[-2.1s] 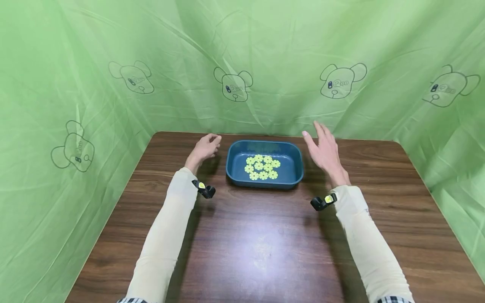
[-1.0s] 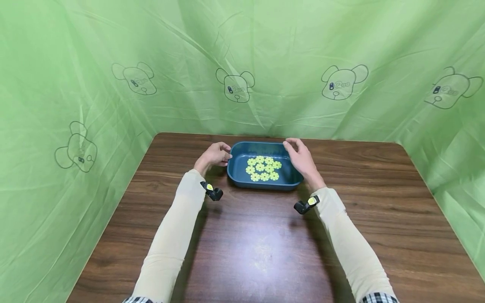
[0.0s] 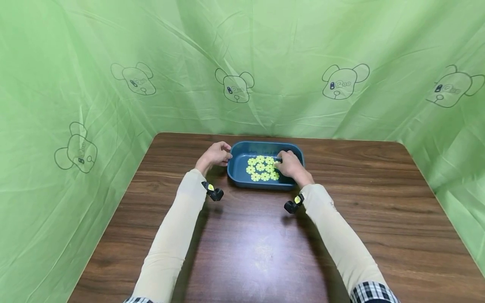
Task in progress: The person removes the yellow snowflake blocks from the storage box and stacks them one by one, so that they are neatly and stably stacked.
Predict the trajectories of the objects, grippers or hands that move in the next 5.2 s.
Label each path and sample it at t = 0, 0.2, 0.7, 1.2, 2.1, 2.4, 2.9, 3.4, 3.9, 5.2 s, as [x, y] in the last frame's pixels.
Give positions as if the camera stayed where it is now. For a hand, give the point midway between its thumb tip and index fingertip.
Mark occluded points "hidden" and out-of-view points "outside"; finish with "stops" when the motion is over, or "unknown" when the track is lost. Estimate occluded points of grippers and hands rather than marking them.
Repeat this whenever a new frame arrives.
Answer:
yellow snowflake block: [277, 165] [277, 165] [277, 167] [279, 154] [306, 149] [312, 154] [316, 164] [318, 167] stops
right hand: [276, 160] [277, 163] [278, 164] [282, 152] [310, 147] [315, 152] [320, 163] [323, 166] [325, 159] [284, 154]

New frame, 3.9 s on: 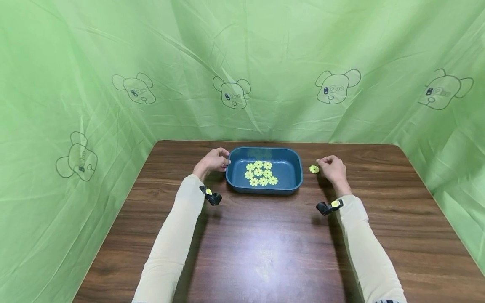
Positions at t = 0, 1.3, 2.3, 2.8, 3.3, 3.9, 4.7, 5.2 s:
yellow snowflake block: [273, 180] [273, 180] [273, 180] [273, 180] [268, 167] [280, 157] [298, 157] [308, 160]
right hand: [321, 161] [280, 156] [271, 178] [274, 182] [271, 167] [285, 155] [304, 156] [313, 160]

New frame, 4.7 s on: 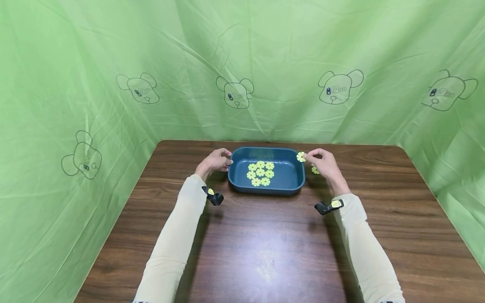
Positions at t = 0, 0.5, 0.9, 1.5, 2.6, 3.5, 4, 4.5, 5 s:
yellow snowflake block: [301, 157] [311, 160] [317, 166] stops
right hand: [307, 156] [316, 160] [323, 165] [323, 168] [325, 166] [305, 148] [284, 155] [270, 168] [264, 179]

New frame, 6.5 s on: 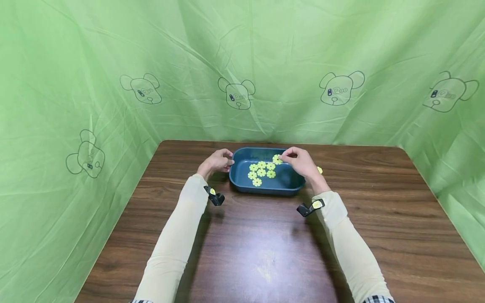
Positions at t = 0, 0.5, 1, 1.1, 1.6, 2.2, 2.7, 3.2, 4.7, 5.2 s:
yellow snowflake block: [277, 159] [295, 153] [310, 155] [312, 157] [318, 165] [317, 169] stops
right hand: [281, 157] [300, 150] [315, 154] [317, 155] [322, 164] [324, 168] [324, 169] [329, 163] [290, 153] [279, 159]

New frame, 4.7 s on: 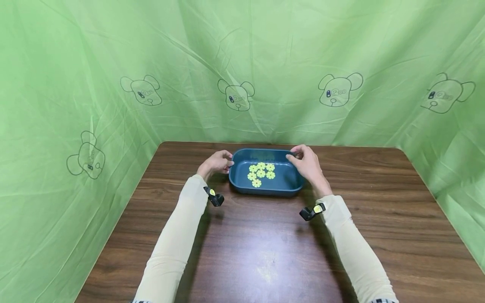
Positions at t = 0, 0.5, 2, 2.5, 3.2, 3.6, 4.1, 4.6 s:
yellow snowflake block: [271, 175] [271, 175] [270, 175] [270, 168] [277, 160] [288, 157] [299, 156] [308, 158]
right hand: [290, 154] [278, 160] [272, 174] [271, 168] [281, 158] [292, 155] [303, 155] [313, 157]

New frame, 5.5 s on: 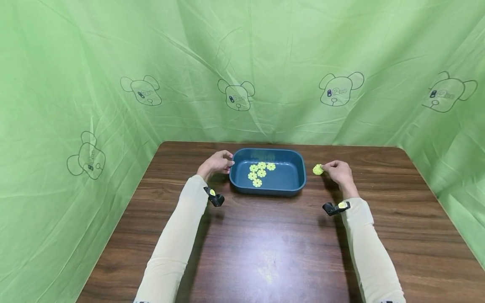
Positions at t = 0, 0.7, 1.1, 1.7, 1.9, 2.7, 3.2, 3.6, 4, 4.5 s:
right hand: [324, 167] [324, 168] [325, 167] [325, 155] [321, 153] [296, 154] [279, 159] [265, 167] [259, 178] [256, 183]

